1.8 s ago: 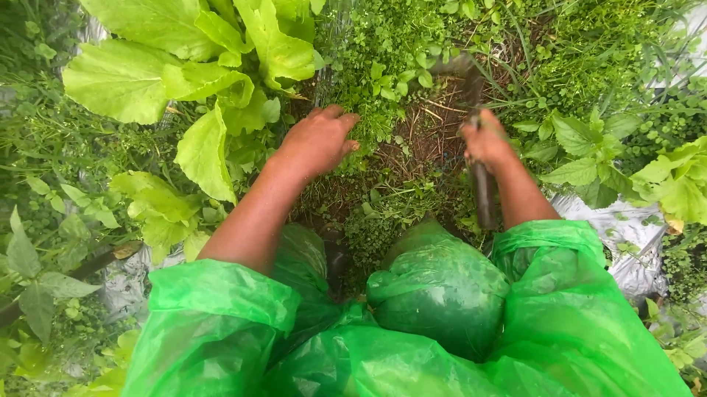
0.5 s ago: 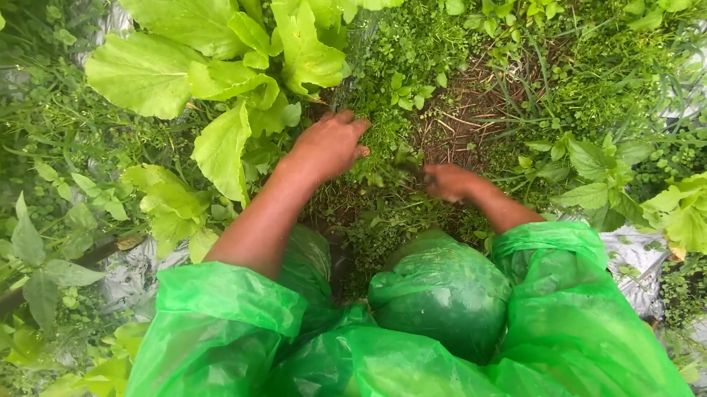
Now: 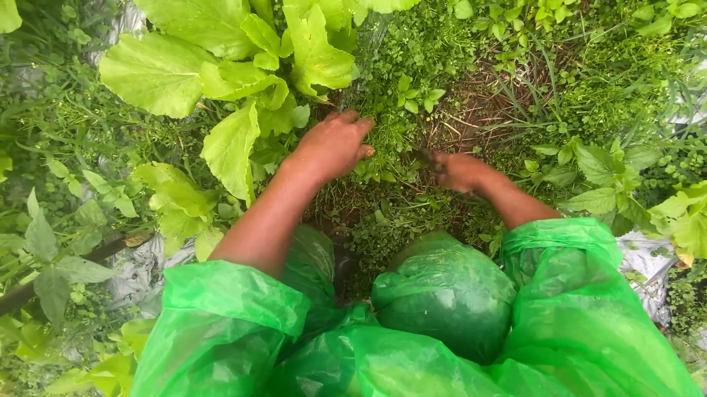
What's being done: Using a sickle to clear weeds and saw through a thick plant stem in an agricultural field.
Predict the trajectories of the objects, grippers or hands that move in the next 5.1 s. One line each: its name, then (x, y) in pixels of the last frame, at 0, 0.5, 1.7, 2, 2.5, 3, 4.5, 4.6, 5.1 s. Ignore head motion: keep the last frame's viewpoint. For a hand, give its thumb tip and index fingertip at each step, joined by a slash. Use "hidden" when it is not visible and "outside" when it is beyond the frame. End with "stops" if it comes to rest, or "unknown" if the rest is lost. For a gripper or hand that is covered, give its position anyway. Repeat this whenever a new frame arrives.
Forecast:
curved sickle with wooden handle: (433, 162) (433, 162) (478, 119) (502, 112) (501, 118) (498, 102) (454, 118) (410, 185) (410, 186)
left hand: (364, 150)/(368, 126) (361, 148)/(366, 123) (363, 145)/(366, 120) (363, 147)/(369, 121) (361, 145)/(369, 121) (359, 145)/(365, 122) (357, 140)/(358, 114) stops
right hand: (443, 184)/(432, 164) (437, 175)/(433, 167) (470, 134)/(475, 121) (494, 123)/(497, 114) (493, 131)/(497, 121) (487, 111)/(493, 99) (446, 129)/(447, 119) (427, 200)/(419, 196) (422, 199)/(413, 194)

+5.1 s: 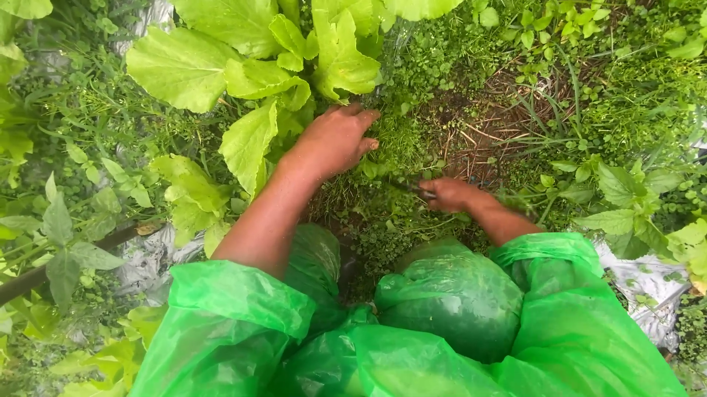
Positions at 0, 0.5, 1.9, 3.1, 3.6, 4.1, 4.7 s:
curved sickle with wooden handle: (421, 193) (431, 185) (421, 196) (469, 129) (469, 137) (455, 143) (426, 213)
right hand: (433, 207)/(424, 201) (436, 200)/(427, 192) (432, 204)/(415, 191) (457, 142)/(462, 132) (457, 153)/(460, 141) (444, 161)/(447, 148) (436, 227)/(424, 213)

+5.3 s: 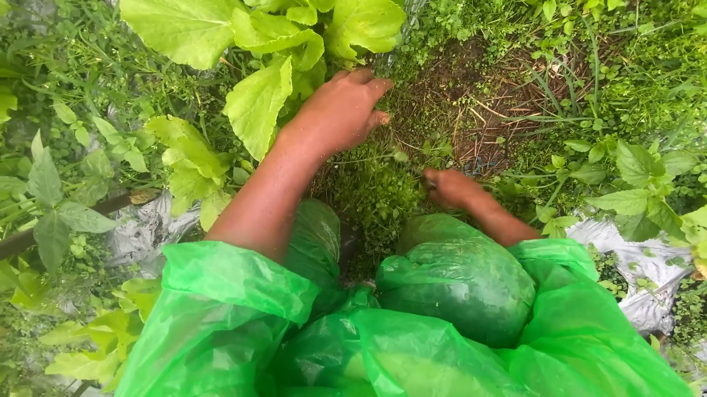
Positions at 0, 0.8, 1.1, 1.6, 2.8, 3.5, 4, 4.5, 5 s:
curved sickle with wooden handle: (429, 183) (420, 166) (451, 136) (499, 125) (457, 107) (500, 97) (495, 106) (506, 28) (461, 31)
left hand: (385, 119)/(390, 80) (388, 122)/(394, 81) (389, 125)/(392, 84) (388, 124)/(393, 83) (388, 120)/(389, 89) (395, 119)/(394, 91) (419, 148)/(420, 110) (381, 131)/(387, 75) (357, 149)/(350, 117)
right hand: (431, 193)/(426, 193) (420, 166)/(408, 154) (446, 163)/(442, 144) (483, 144)/(489, 128) (458, 132)/(457, 123) (485, 93)/(494, 94) (461, 117)/(470, 107) (466, 70)/(469, 48) (421, 62)/(426, 63)

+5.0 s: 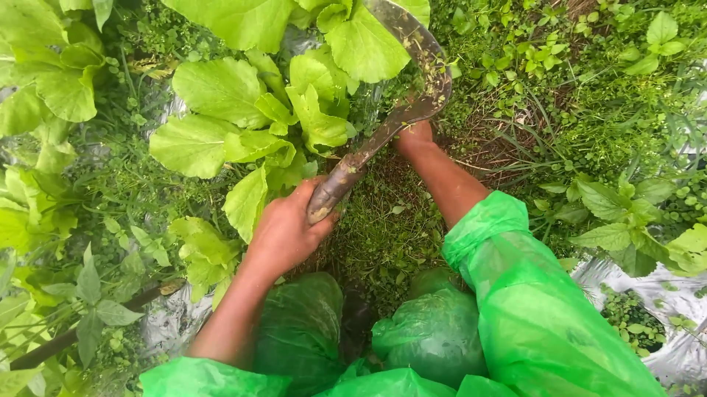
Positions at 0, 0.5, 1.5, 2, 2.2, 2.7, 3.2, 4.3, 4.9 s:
right hand: (402, 137)/(407, 136) (413, 134)/(417, 139) (425, 168)/(426, 171) (397, 138)/(399, 141) (411, 159)/(410, 162) (378, 159)/(390, 149) (425, 198)/(425, 196) (388, 150)/(383, 149) (379, 147)/(381, 149)

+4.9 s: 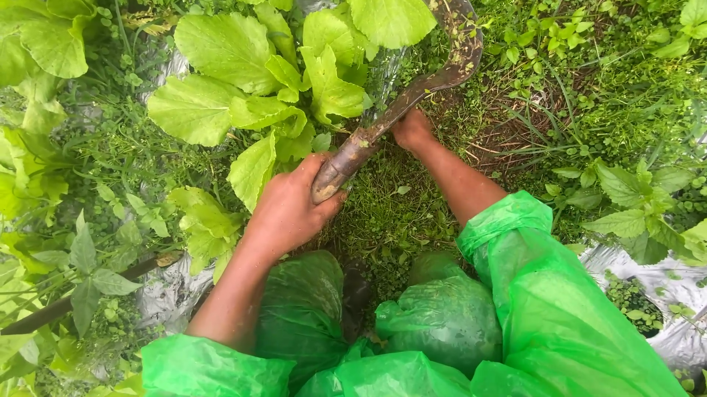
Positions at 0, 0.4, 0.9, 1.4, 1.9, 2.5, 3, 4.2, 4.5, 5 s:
curved sickle with wooden handle: (416, 92) (420, 86) (415, 87) (418, 90) (419, 88) (422, 92) (422, 89) (387, 110) stops
left hand: (338, 198)/(330, 168) (339, 198)/(332, 169) (335, 199)/(326, 170) (338, 203)/(329, 172) (336, 204)/(327, 171) (334, 203)/(328, 168) (334, 206)/(326, 171) (313, 236)/(300, 195) (311, 239)/(299, 197) (308, 239)/(297, 198)
right hand: (389, 125)/(391, 126) (431, 133)/(429, 121) (402, 123)/(398, 124) (407, 162)/(406, 144) (391, 145)/(387, 145) (384, 153)/(391, 150) (389, 175)/(402, 159) (364, 151)/(369, 150) (380, 158)/(377, 146) (379, 152)/(372, 151)

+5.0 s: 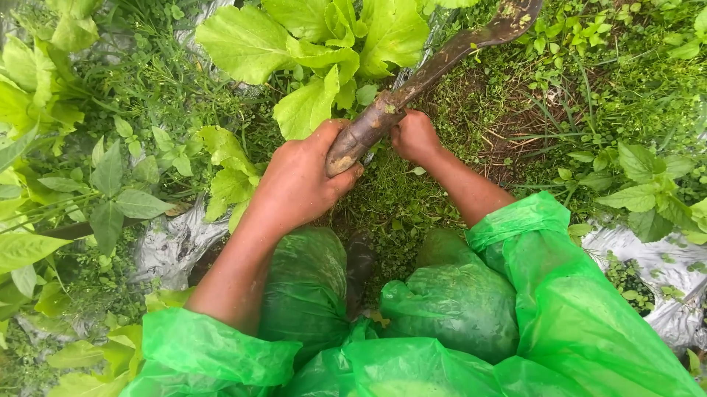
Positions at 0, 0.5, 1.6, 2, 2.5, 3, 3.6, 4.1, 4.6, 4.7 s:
curved sickle with wooden handle: (457, 47) (458, 50) (450, 53) (456, 52) (448, 52) (454, 50) (447, 50) (438, 54) stops
right hand: (400, 129)/(393, 127) (380, 122)/(384, 122) (370, 144)/(371, 145) (387, 143)/(391, 150) (370, 137)/(368, 137) (389, 149)/(391, 146) (370, 156)/(368, 152) (381, 152)/(379, 148) (388, 155)/(381, 144) (402, 155)/(397, 151)

